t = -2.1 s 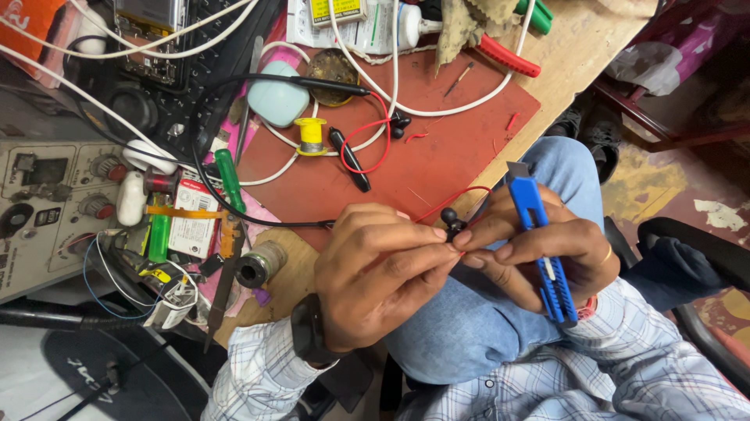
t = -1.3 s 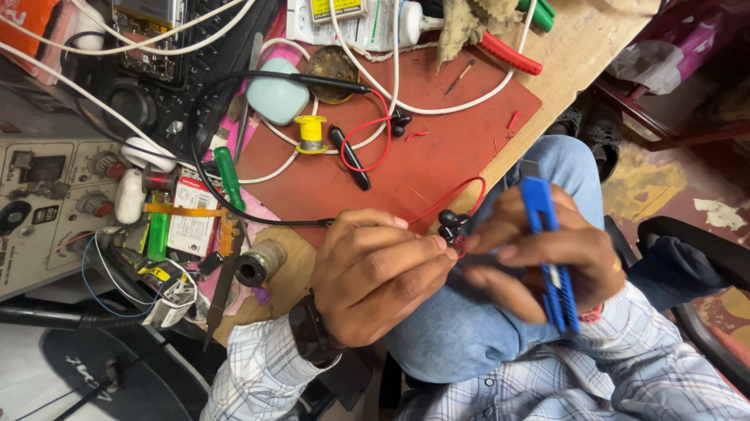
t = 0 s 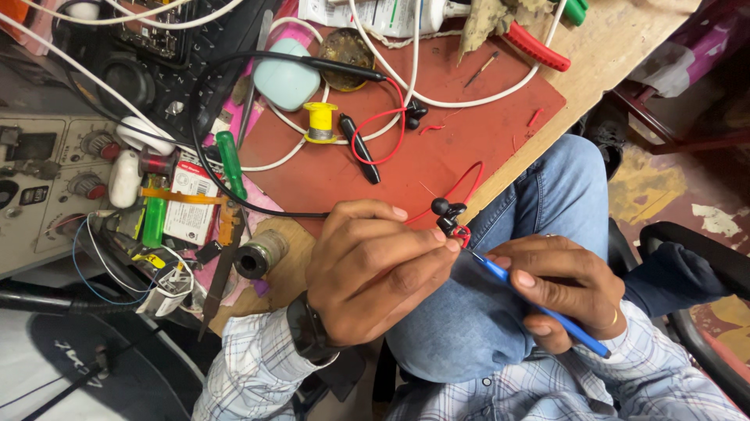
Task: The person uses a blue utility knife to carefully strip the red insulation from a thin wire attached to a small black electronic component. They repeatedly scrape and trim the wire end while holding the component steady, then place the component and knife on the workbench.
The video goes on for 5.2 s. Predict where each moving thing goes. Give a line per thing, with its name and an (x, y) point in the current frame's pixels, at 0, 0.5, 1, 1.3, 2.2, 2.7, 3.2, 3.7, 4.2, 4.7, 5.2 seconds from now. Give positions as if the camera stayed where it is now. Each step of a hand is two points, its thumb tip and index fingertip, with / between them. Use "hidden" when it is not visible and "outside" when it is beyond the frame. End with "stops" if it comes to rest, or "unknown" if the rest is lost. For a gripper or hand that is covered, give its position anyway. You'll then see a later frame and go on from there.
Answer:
blue utility knife: (539, 304) (534, 307) (533, 308) (533, 306) (537, 312) (538, 309) (587, 255) (562, 246) (575, 250) (564, 281) (561, 270)
black earbud with red wire: (448, 215) (447, 221) (444, 222) (446, 221) (446, 223) (446, 225) (457, 228) (470, 231) (483, 236) (472, 239) (471, 237)
left hand: (447, 259)/(451, 246) (444, 263)/(451, 253) (446, 262)/(449, 256) (446, 263)/(453, 256) (445, 262)/(448, 256) (446, 266)/(449, 258) (453, 266)/(458, 259) (457, 275)/(464, 261) (469, 280)/(480, 276) (463, 271)/(466, 267) (466, 265)/(468, 260)
right hand: (539, 318)/(524, 276) (524, 310)/(521, 279) (522, 307)/(518, 278) (522, 308)/(518, 277) (527, 316)/(521, 283) (534, 318)/(524, 281) (494, 261)/(530, 245) (497, 266)/(543, 254) (492, 273)/(563, 266) (479, 267)/(533, 284) (478, 264)/(542, 280)

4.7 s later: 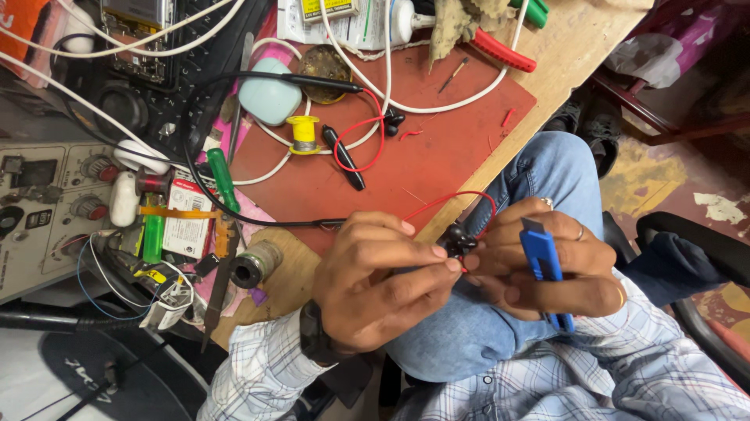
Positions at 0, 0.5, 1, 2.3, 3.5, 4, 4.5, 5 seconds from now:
blue utility knife: (547, 275) (544, 264) (549, 252) (542, 303) (521, 308) (513, 303) (513, 306) (545, 239)
black earbud with red wire: (457, 240) (455, 237) (456, 236) (445, 228) (442, 228) stops
left hand: (451, 271)/(449, 267) (452, 264)/(451, 259) (457, 267)/(456, 258) (439, 261)/(433, 242) (437, 265)/(430, 244) (434, 263)/(427, 243) (430, 263)/(423, 242) (433, 265)/(426, 248)
right hand: (467, 266)/(517, 279) (465, 264)/(525, 275) (471, 267)/(534, 264) (557, 346)/(535, 269) (512, 318)/(505, 277) (506, 313)/(497, 274) (514, 317)/(504, 277) (475, 259)/(503, 242)

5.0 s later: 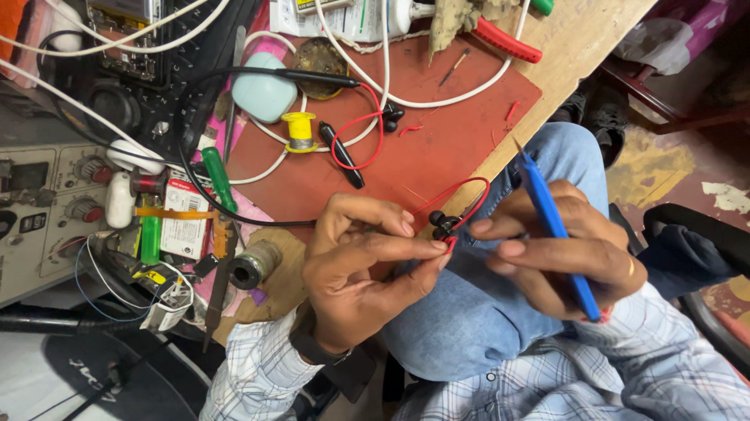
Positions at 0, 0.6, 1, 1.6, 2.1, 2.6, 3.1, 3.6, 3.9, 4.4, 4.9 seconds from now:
blue utility knife: (558, 234) (511, 227) (513, 221) (525, 214) (511, 223) (501, 229) (533, 216) (527, 211) stops
left hand: (440, 261)/(433, 244) (447, 270)/(441, 249) (447, 273)/(444, 252) (450, 275)/(441, 254) (447, 274)/(441, 250) (448, 279)/(444, 251) (444, 260)/(438, 240) (443, 253)/(436, 236) (449, 248)/(440, 234) (446, 246)/(437, 238) (441, 239)/(437, 236)
right hand: (484, 255)/(514, 237) (464, 244)/(504, 253) (465, 251)/(507, 246) (467, 254)/(521, 240) (466, 241)/(505, 244) (462, 247)/(495, 250) (463, 253)/(522, 237) (464, 239)/(518, 231) (465, 220)/(506, 232) (461, 226)/(514, 232) (457, 221)/(511, 230)

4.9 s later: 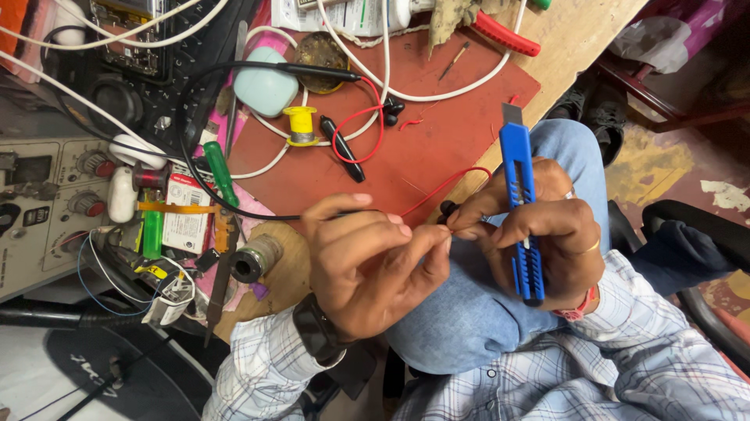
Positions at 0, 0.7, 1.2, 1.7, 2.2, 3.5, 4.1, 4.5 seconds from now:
blue utility knife: (523, 206) (524, 209) (520, 212) (509, 199) (532, 296) (496, 284) (496, 280) (502, 278)
black earbud with red wire: (449, 212) (453, 203) (457, 204) (450, 214) (452, 231) stops
left hand: (441, 234)/(438, 230) (451, 231)/(436, 209) (450, 230)/(439, 217) (441, 226)/(434, 210) (433, 229)/(423, 215) (430, 235)/(421, 227) stops
right hand: (457, 216)/(510, 224) (462, 219)/(507, 230) (465, 213)/(506, 229) (457, 214)/(495, 213) (532, 387)/(498, 283) (476, 323)/(463, 285) (479, 308)/(464, 279) (487, 306)/(465, 276)

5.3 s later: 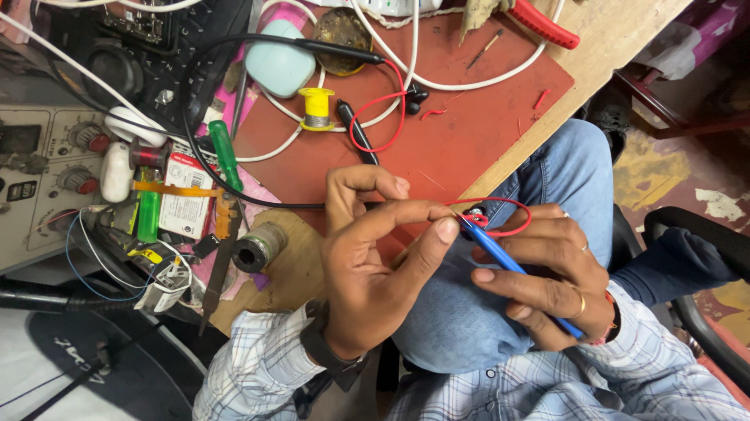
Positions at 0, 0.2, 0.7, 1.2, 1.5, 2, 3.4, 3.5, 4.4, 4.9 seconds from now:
blue utility knife: (521, 277) (558, 288) (549, 221) (525, 206) (530, 205) (584, 284) (501, 297) stops
black earbud with red wire: (473, 220) (472, 225) (476, 226) (469, 234) stops
left hand: (450, 228)/(442, 214) (453, 229)/(445, 211) (459, 243)/(451, 223) (462, 262)/(452, 235) (461, 265)/(454, 239) (452, 238)/(445, 219) (445, 241)/(437, 227) (445, 241)/(437, 227) (442, 243)/(434, 230) (441, 250)/(433, 237)
right hand: (511, 305)/(493, 277) (555, 338)/(527, 293) (474, 236)/(522, 229) (482, 244)/(510, 216) (484, 244)/(509, 212) (504, 358)/(526, 270) (475, 308)/(463, 305) (477, 308)/(462, 304) (475, 304)/(460, 302) (469, 330)/(464, 311)

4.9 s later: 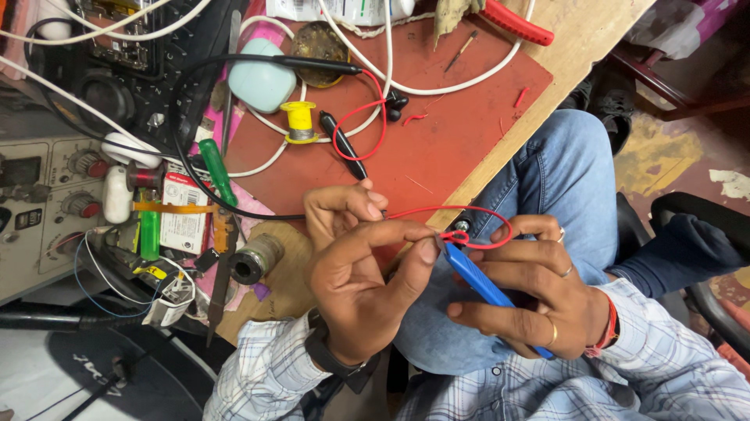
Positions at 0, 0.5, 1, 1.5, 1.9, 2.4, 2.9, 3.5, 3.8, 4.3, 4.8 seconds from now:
blue utility knife: (493, 295) (493, 294) (501, 288) (524, 229) (510, 212) (517, 214) (504, 210) (524, 187) (534, 205) stops
black earbud with red wire: (459, 232) (460, 235) (461, 233) (462, 239) (456, 238) hidden hidden (466, 218) (469, 221) (465, 211) (467, 211)
left hand: (433, 249)/(425, 237) (430, 248)/(425, 238) (438, 252)/(428, 235) (443, 247)/(431, 233) (450, 255)/(438, 235) (451, 241)/(439, 225) (455, 227)/(450, 217) (454, 233)/(445, 215) (456, 234)/(447, 220) stops
right hand: (467, 326)/(459, 308) (472, 329)/(464, 308) (490, 309)/(475, 305) (457, 261)/(491, 240) (474, 237)/(489, 219) (466, 234)/(486, 224) (456, 225)/(478, 216) (475, 223)/(501, 202) (481, 222)/(513, 222) (473, 222)/(510, 220) (475, 229)/(514, 222)

